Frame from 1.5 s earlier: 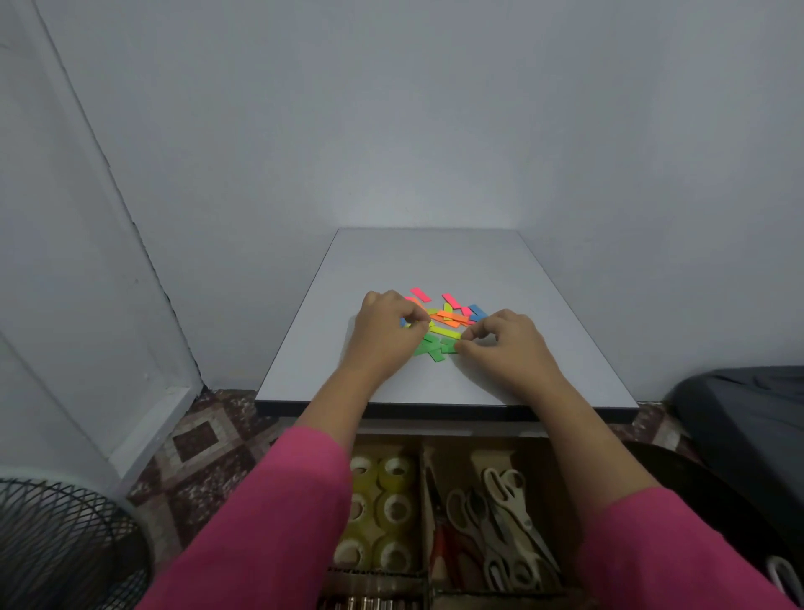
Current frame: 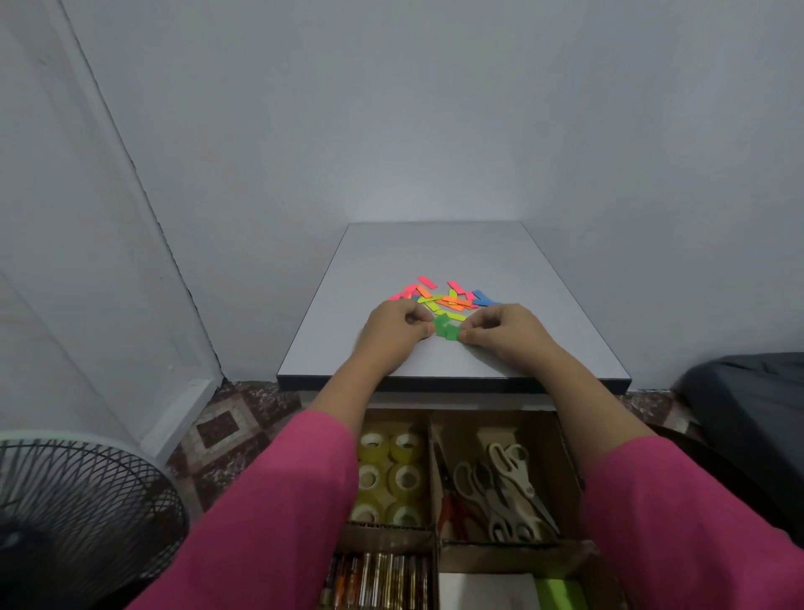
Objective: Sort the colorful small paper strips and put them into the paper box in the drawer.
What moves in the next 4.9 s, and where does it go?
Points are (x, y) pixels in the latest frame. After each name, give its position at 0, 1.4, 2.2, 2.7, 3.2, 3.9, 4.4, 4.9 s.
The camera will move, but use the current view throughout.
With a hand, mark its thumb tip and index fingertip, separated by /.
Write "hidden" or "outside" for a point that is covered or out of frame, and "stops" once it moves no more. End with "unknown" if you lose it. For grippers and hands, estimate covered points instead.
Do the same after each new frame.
bunch of green paper strips: (446, 328) (491, 518) outside outside hidden hidden hidden hidden
green paper strip: hidden hidden hidden hidden hidden outside outside (450, 598)
left hand: (431, 323)/(431, 319) (479, 521)/(484, 520) (555, 604)/outside outside (460, 544)/(491, 545) (446, 522)/(466, 517) (444, 517)/(461, 512) (445, 515)/(460, 510)
right hand: (458, 331)/(460, 333) outside/(575, 603) (609, 540)/(599, 552) (591, 547)/(586, 571) (561, 598)/(558, 598) (538, 598)/(533, 601) outside/(473, 585) (455, 608)/(453, 583)

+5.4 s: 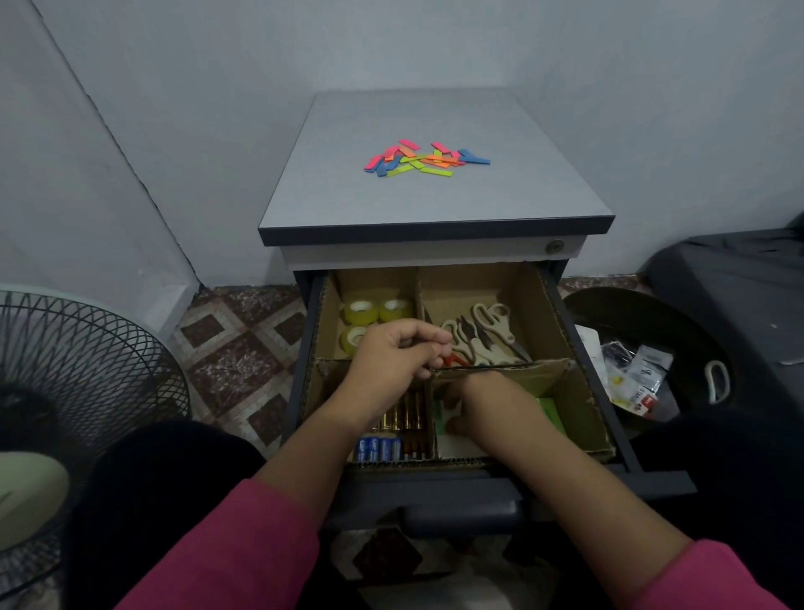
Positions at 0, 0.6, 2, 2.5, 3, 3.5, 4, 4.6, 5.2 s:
green paper strip: hidden hidden (467, 422) (456, 419) (448, 417) stops
green paper strip: hidden hidden hidden hidden hidden hidden hidden (485, 420) (464, 417)
left hand: (437, 345)/(452, 337) (436, 345)/(451, 338) (435, 349)/(452, 342) (406, 341)/(422, 351) (411, 346)/(428, 353) stops
right hand: (444, 422)/(442, 407) (537, 407)/(534, 409) (468, 436)/(460, 413) (462, 425)/(456, 407) (453, 423)/(449, 406) (464, 419)/(459, 404) (532, 410)/(532, 406) (491, 443)/(484, 411) (465, 429)/(456, 406)

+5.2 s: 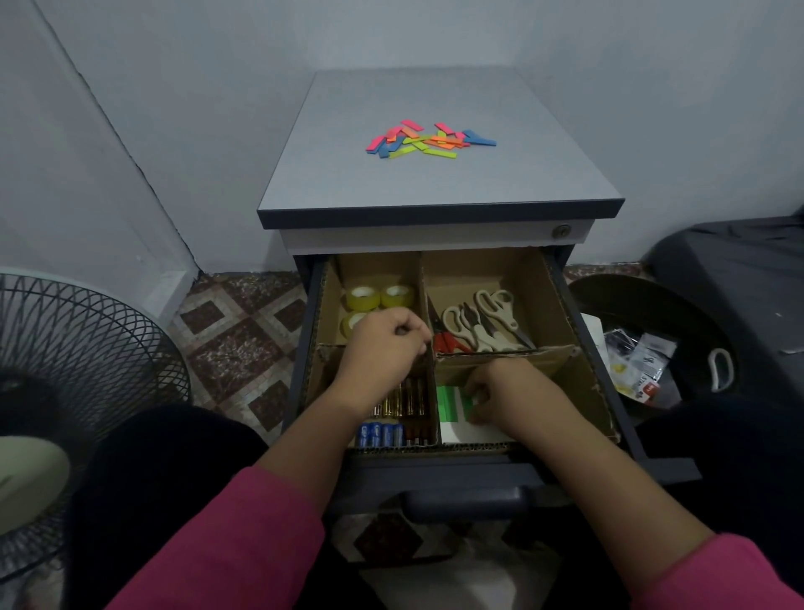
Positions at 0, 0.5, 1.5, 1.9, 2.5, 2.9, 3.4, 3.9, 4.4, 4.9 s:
green paper strip: hidden hidden hidden hidden (528, 405) (521, 401) (464, 403) stops
right hand: (469, 415)/(459, 392) (466, 415)/(457, 393) (543, 391)/(540, 394) (544, 391)/(539, 393) (541, 398)/(539, 399) (528, 385)/(528, 395) (479, 411)/(472, 405) (464, 422)/(454, 385) (547, 385)/(540, 384) (540, 393)/(542, 395)

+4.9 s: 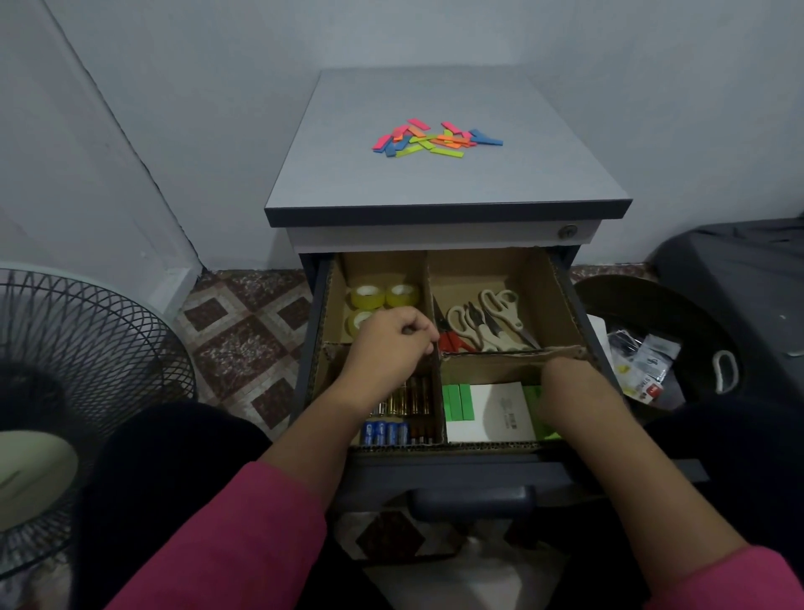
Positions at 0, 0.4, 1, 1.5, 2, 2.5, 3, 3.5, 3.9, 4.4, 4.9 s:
right hand: (545, 393)/(547, 395) (465, 411)/(468, 424) (462, 394)/(458, 395) (453, 421)/(439, 389) (475, 420)/(469, 384) (467, 416)/(462, 383) (452, 417)/(441, 384) (457, 417)/(445, 382) (446, 413)/(443, 383) (467, 410)/(462, 382) (466, 412)/(461, 383)

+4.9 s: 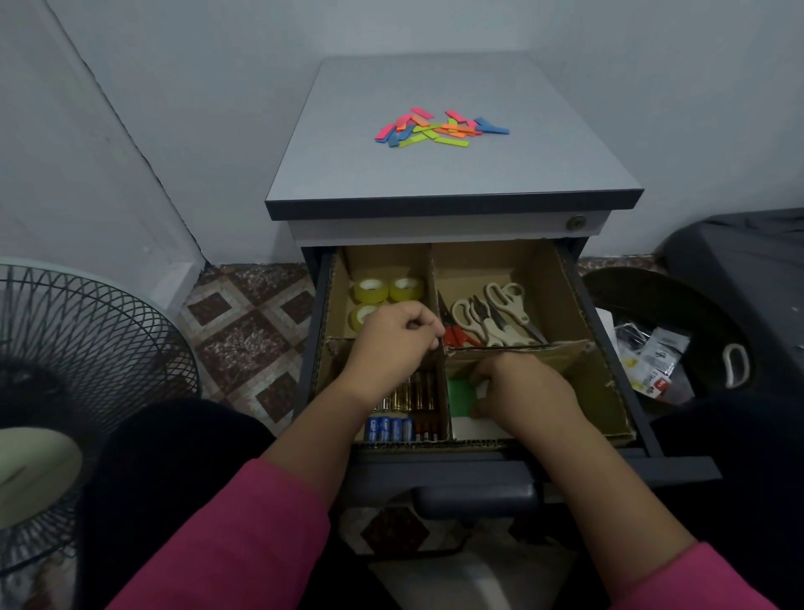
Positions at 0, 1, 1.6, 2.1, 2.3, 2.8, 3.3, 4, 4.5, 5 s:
pink paper strip: (384, 132) (384, 132) (384, 132) (384, 132) (389, 126) (440, 147) (437, 160) stops
pink paper strip: (456, 116) (456, 116) (456, 116) (456, 116) (456, 116) (449, 110) (446, 93) (438, 155) stops
pink paper strip: hidden (404, 122) (404, 122) (404, 122) (404, 122) (404, 122) (404, 122) (406, 120) (416, 102) (442, 157)
left hand: (427, 331)/(443, 334) (424, 332)/(447, 331) (403, 182)/(418, 162) (370, 128)/(378, 119) (376, 133)/(378, 142) (430, 141)/(432, 141) (383, 117)/(392, 130) (407, 113)/(392, 128) (404, 98)/(409, 113) (390, 120)/(390, 125)
right hand: (471, 407)/(466, 378) (467, 367)/(463, 371) (473, 160)/(467, 168) (494, 126)/(487, 137) (490, 104)/(483, 115) (448, 105)/(460, 115) (447, 91)/(451, 99) (452, 116)/(454, 123) (495, 91)/(490, 102) (497, 108)/(488, 113)

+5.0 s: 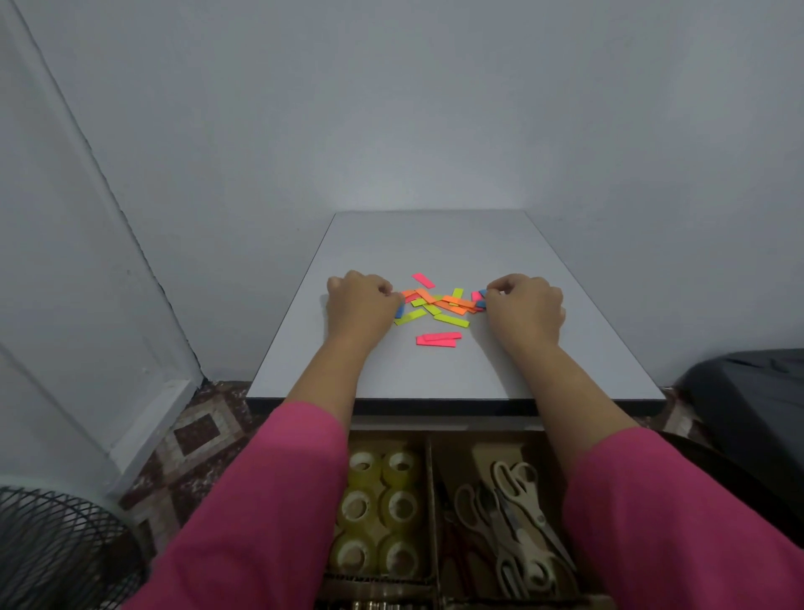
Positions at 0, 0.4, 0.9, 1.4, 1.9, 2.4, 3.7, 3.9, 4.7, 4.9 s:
pink paper strip: (408, 293) (408, 293) (408, 293) (408, 293) (404, 294) (404, 296) (447, 332) (441, 335) stops
pink paper strip: (423, 280) (423, 280) (423, 280) (423, 280) (423, 280) (423, 280) (423, 280) (425, 282) (423, 272) (449, 321)
left hand: (390, 292)/(391, 294) (405, 290)/(407, 294) (401, 287)/(393, 292) (390, 275)/(384, 289) (397, 283)/(392, 292) (395, 284)/(383, 292) (447, 329)/(446, 328) (433, 287)/(436, 292) (417, 283)/(413, 276) (441, 322)/(440, 321)

